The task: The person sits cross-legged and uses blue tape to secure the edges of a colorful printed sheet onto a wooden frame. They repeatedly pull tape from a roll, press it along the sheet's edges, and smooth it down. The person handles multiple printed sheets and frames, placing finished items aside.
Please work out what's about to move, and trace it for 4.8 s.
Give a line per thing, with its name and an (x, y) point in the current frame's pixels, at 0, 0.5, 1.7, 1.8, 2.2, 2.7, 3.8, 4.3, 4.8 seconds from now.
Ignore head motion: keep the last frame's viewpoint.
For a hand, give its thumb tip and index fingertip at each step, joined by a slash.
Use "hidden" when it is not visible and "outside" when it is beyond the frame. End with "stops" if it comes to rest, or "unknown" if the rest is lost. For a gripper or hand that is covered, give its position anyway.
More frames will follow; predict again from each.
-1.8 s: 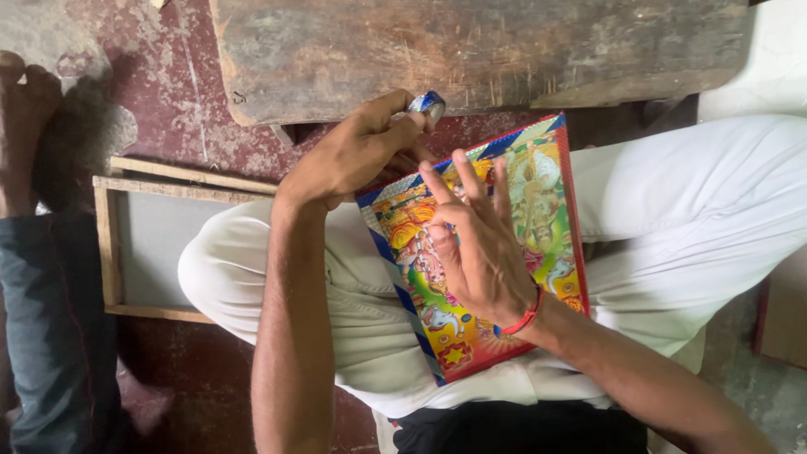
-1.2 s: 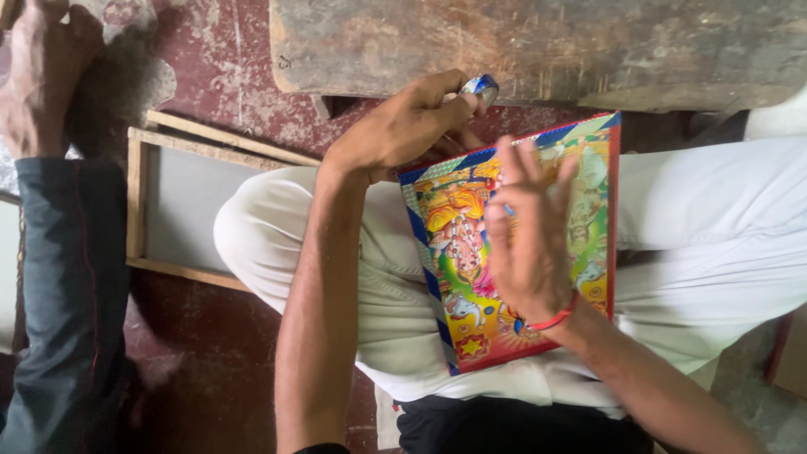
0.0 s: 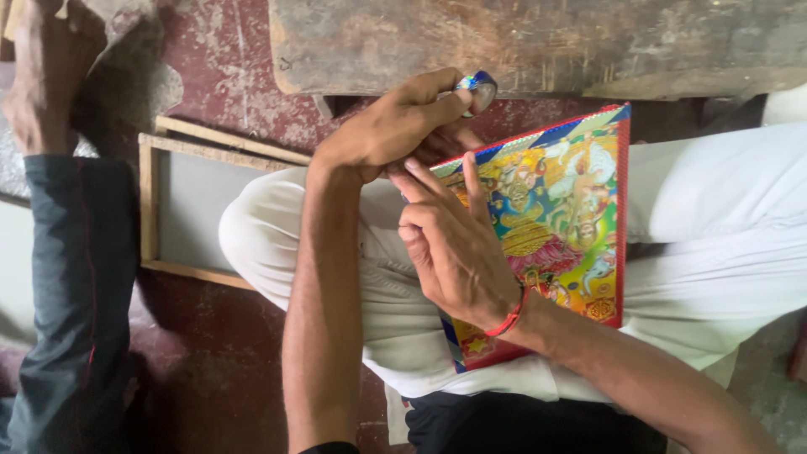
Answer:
framed colorful deity picture: (525, 235) (515, 241) (578, 285) (581, 283) (582, 295) (581, 290) (579, 275) stops
roll of shiny blue tape: (477, 90) (471, 96) (434, 315) (419, 318) (473, 290) (473, 330) (505, 366) (597, 304) (602, 287)
left hand: (463, 98)/(471, 110) (462, 105)/(465, 120) (438, 335)/(435, 317) (425, 343)/(425, 327) (482, 320)/(474, 294) (479, 356)/(471, 329) (508, 396)/(508, 372) (584, 333)/(589, 290) (613, 329)/(584, 277)
right hand: (409, 228)/(410, 221) (705, 163)/(702, 163) (586, 241)/(568, 240) (585, 242)/(568, 241) (589, 255)/(574, 252) (582, 245)/(569, 242) (622, 110)/(628, 93) (607, 335)/(598, 309) (616, 313)/(610, 291)

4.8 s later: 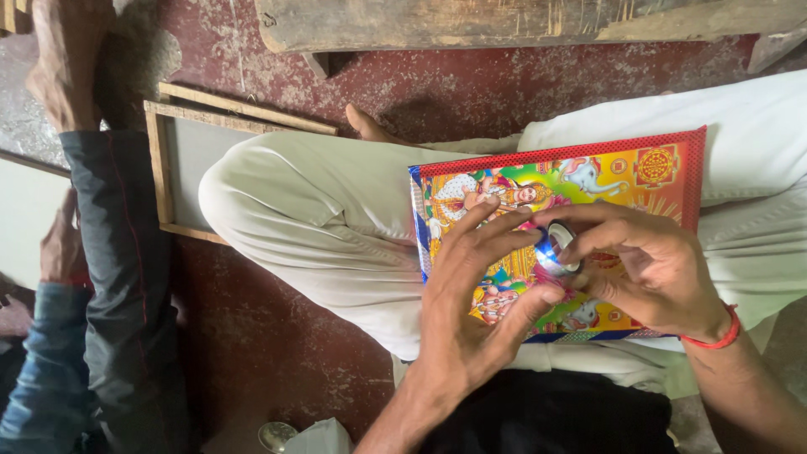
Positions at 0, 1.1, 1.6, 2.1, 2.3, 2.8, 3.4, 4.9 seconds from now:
roll of shiny blue tape: (559, 250) (554, 259) (553, 262) (545, 263) (542, 261) (535, 260) (523, 254) (622, 195)
left hand: (560, 294)/(530, 236) (556, 290)/(535, 268) (544, 290)/(535, 273) (532, 289)/(526, 284) (537, 295)/(513, 264) (517, 280)/(514, 255) (497, 259)/(492, 244) (417, 219)/(419, 216)
right hand: (578, 279)/(574, 255) (562, 275)/(567, 264) (562, 270)/(567, 263) (566, 268)/(560, 263) (561, 269)/(558, 264) (545, 276)/(549, 266) (531, 277)/(528, 260) (620, 188)/(636, 187)

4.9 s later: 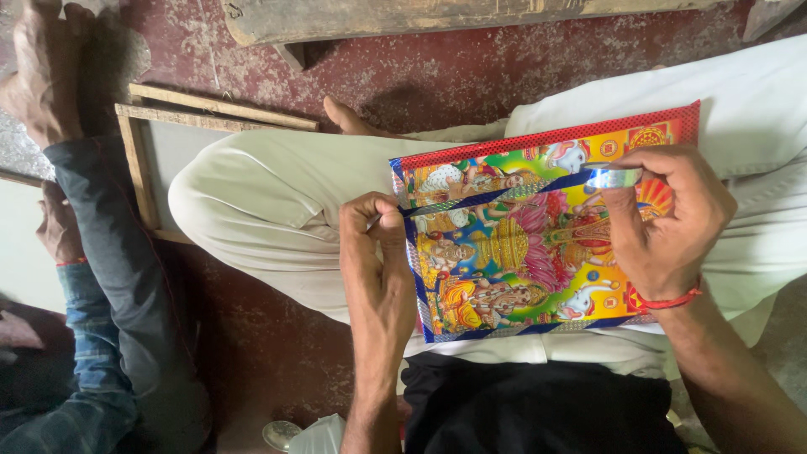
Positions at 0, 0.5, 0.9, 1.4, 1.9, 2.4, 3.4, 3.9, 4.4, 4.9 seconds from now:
framed colorful deity picture: (546, 227) (546, 227) (546, 227) (550, 230) (562, 224) (581, 230) (581, 233) (577, 232) (573, 232) (569, 232)
roll of shiny blue tape: (613, 177) (615, 170) (672, 155) (748, 146) (796, 143) outside outside outside (805, 124) (792, 120)
left hand: (392, 213)/(395, 209) (389, 213)/(395, 210) (397, 209)/(400, 208) (408, 198)/(411, 172) (408, 197)/(411, 177) (405, 233)/(400, 224) (379, 239)/(374, 230) (376, 238)/(371, 229) stops
right hand: (609, 169)/(627, 167) (611, 160)/(632, 153) (679, 161)/(700, 139) (749, 140)/(766, 128) (786, 131)/(806, 122) outside outside outside outside (801, 113)/outside

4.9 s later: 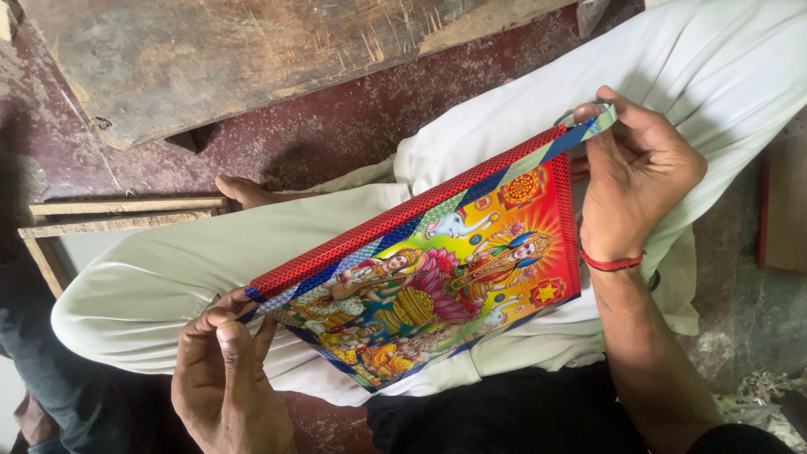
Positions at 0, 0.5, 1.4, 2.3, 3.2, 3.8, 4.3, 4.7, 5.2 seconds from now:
roll of shiny blue tape: (586, 120) (576, 117) (562, 117) (578, 116) (571, 122) (570, 123) (571, 118) (564, 111) (575, 111)
right hand: (590, 113)/(601, 98) (582, 109)/(592, 89) (567, 108)/(579, 91) (571, 123)/(585, 95) (564, 121)/(589, 121) (574, 165)/(547, 123) (598, 125)/(555, 126) (579, 122)/(544, 119) (563, 125)/(553, 114)

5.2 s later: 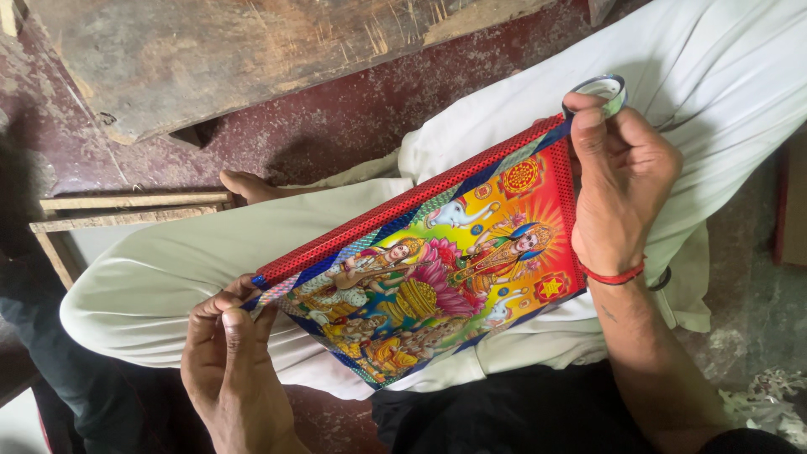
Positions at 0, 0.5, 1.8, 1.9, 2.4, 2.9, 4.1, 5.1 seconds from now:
framed colorful deity picture: (434, 256) (431, 258) (421, 260) (418, 261) (423, 263) (425, 263) (428, 263) (434, 256)
left hand: (228, 310)/(235, 301) (225, 310)/(233, 301) (228, 309)/(236, 298) (223, 306)/(233, 296) (202, 299)/(222, 286) (207, 296)/(232, 286) (215, 293)/(239, 283) (217, 296)/(245, 284)
right hand: (583, 113)/(572, 101) (579, 112)/(570, 103) (569, 112)/(559, 113) (571, 121)/(560, 120) (568, 130)/(536, 118) (580, 122)/(546, 104) (597, 119)/(565, 110) (616, 119)/(582, 116)

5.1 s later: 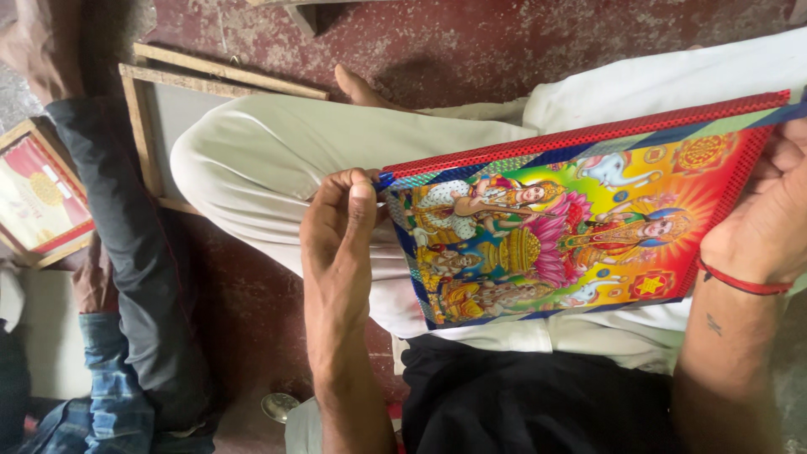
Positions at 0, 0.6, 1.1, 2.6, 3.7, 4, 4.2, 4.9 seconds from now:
left hand: (361, 181)/(379, 180) (361, 180)/(378, 177) (362, 180)/(380, 178) (367, 183)/(362, 169) (387, 184)/(389, 168) (387, 182)/(388, 166) (387, 181)/(389, 165) (411, 175)/(392, 173)
right hand: outside/(764, 120) outside/(758, 111) outside/(757, 103) (774, 126)/(734, 107) (796, 131)/(748, 97) (801, 134)/(754, 99) (797, 135)/(755, 103) (791, 131)/(754, 101)

